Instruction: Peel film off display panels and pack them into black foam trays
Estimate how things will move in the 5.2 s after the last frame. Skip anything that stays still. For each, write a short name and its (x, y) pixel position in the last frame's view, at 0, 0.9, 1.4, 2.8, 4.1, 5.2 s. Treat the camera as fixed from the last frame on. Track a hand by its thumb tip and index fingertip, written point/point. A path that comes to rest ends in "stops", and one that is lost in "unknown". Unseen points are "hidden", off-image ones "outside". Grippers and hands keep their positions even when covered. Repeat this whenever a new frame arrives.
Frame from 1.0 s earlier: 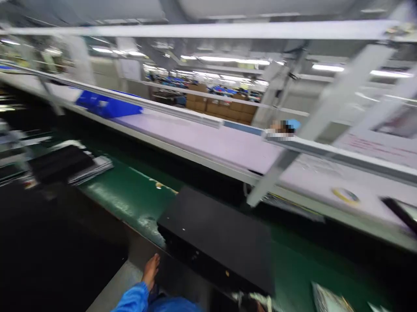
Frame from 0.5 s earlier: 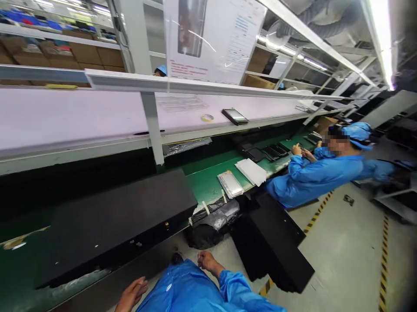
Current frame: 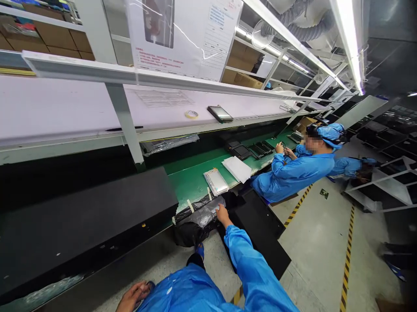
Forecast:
clear touch panel with thin dark border: (216, 181) (216, 181) (220, 180) (211, 212) (213, 234) (205, 240)
left hand: (147, 283)/(146, 282) (209, 233)/(203, 236) (205, 222)/(201, 224) (205, 213)/(206, 207) (211, 244)/(210, 229) (201, 242)/(197, 230)
right hand: (218, 210)/(218, 204) (218, 193)/(217, 184) (229, 181)/(226, 177) (216, 240)/(214, 234) (230, 196)/(223, 199) (223, 247)/(211, 241)

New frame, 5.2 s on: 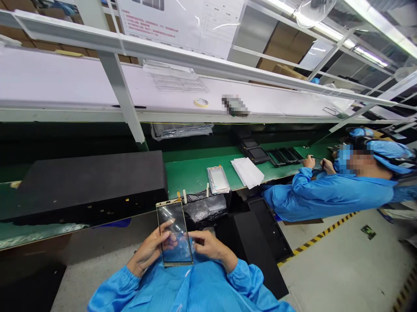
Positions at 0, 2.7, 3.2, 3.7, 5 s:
clear touch panel with thin dark border: (174, 232) (240, 103) stops
right hand: (193, 247)/(182, 236) (246, 104)/(246, 104) (245, 103)/(247, 105) (244, 123)/(242, 117) (217, 189)/(216, 179)

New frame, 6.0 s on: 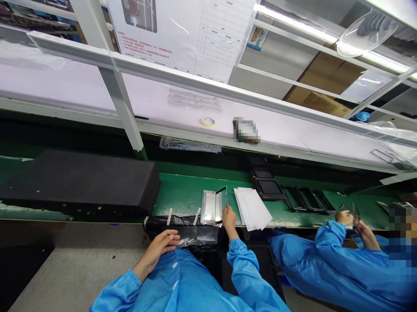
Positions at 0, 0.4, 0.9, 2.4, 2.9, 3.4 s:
clear touch panel with thin dark border: (222, 204) (195, 211) (182, 223) (211, 210) (196, 204) (173, 195)
left hand: (176, 232)/(178, 232) (194, 214)/(196, 207) (175, 223)/(184, 219) (166, 233)/(172, 230) (143, 239)/(151, 237) outside
right hand: (227, 209)/(226, 206) (189, 237)/(189, 222) (171, 269)/(171, 241) (216, 211)/(216, 206) unknown

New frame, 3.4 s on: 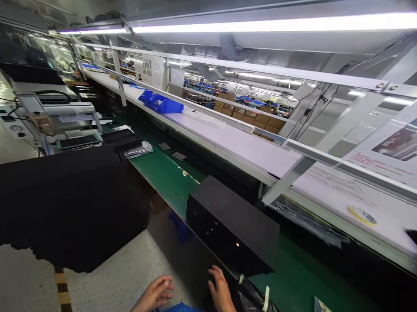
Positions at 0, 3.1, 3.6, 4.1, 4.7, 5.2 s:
black-framed display panel: (179, 156) (158, 165) (148, 180) (155, 201) (225, 230) (240, 233)
black-framed display panel: (164, 146) (170, 145) (154, 154) hidden hidden hidden
left hand: (167, 275)/(172, 279) (153, 154)/(154, 159) (141, 168)/(145, 170) (150, 188)/(155, 191) (227, 214)/(227, 215) unknown
right hand: (210, 283)/(208, 273) (175, 145)/(175, 147) (160, 155)/(162, 159) (160, 194)/(161, 194) (243, 252)/(242, 242) (285, 288)/(281, 279)

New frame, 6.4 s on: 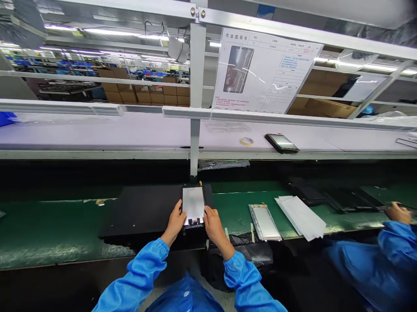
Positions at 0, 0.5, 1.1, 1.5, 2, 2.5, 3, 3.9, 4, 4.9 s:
clear touch panel with thin dark border: (265, 222) (265, 222) (265, 222) (265, 222) (258, 245) (261, 252) (254, 255) (246, 272) (246, 273) (251, 288)
clear protective film: hidden hidden hidden hidden hidden hidden hidden (333, 248) (320, 250) hidden
right hand: (205, 215)/(201, 208) (215, 227)/(212, 215) (275, 239)/(266, 234) (271, 238)/(262, 230) (271, 266)/(264, 250) (266, 274)/(265, 271) (256, 284)/(254, 275) (352, 255)/(349, 253) (328, 255)/(325, 254) (280, 267)/(277, 274)

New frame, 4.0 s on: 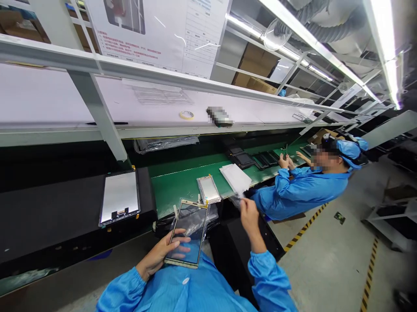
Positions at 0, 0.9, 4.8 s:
clear touch panel with thin dark border: (187, 234) (193, 243) (219, 118)
left hand: (181, 242)/(185, 232) (191, 239)/(191, 240) unknown
right hand: (242, 201)/(242, 200) (209, 221)/(209, 227) (211, 204)/(207, 200)

